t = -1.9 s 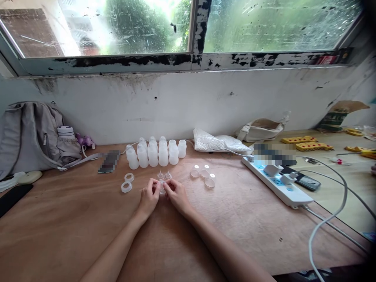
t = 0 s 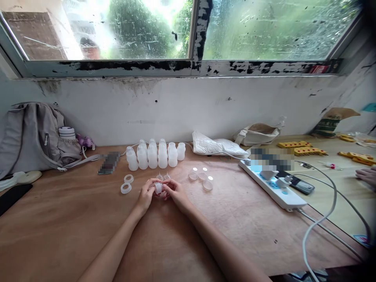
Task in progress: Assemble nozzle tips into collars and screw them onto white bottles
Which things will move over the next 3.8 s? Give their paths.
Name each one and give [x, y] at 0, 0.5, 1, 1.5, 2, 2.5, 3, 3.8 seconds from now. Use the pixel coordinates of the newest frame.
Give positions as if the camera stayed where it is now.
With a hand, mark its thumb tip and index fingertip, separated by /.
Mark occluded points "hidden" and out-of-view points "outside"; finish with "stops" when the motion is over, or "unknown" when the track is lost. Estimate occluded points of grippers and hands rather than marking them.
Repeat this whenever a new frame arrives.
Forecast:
white collar with clear nozzle tip: [159, 188] [157, 187] [157, 191] [155, 187] [154, 186] [154, 187] [152, 184] [151, 179]
white plastic bottle: [172, 150] [172, 150] [172, 150] [172, 150] [171, 146] [168, 138] [168, 184] [164, 184]
left hand: [157, 185]/[160, 182] [162, 190]/[160, 184] [160, 194]/[162, 187] [158, 187]/[157, 184] [157, 186]/[156, 183] [157, 187]/[156, 184] [156, 184]/[155, 181] [148, 177]/[150, 175]
right hand: [163, 184]/[162, 183] [164, 184]/[165, 188] [162, 186]/[163, 189] [171, 144]/[175, 141] [169, 140]/[174, 140] [168, 133]/[175, 129] [167, 184]/[170, 173] [166, 191]/[167, 180]

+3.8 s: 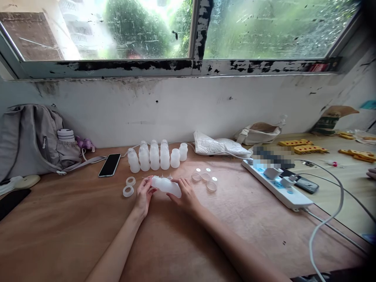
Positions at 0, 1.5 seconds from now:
white collar with clear nozzle tip: [154, 182] [153, 192]
white plastic bottle: [168, 186] [166, 195]
left hand: [151, 180]/[153, 177] [154, 181]/[155, 185]
right hand: [170, 193]/[171, 182] [172, 199]/[163, 192]

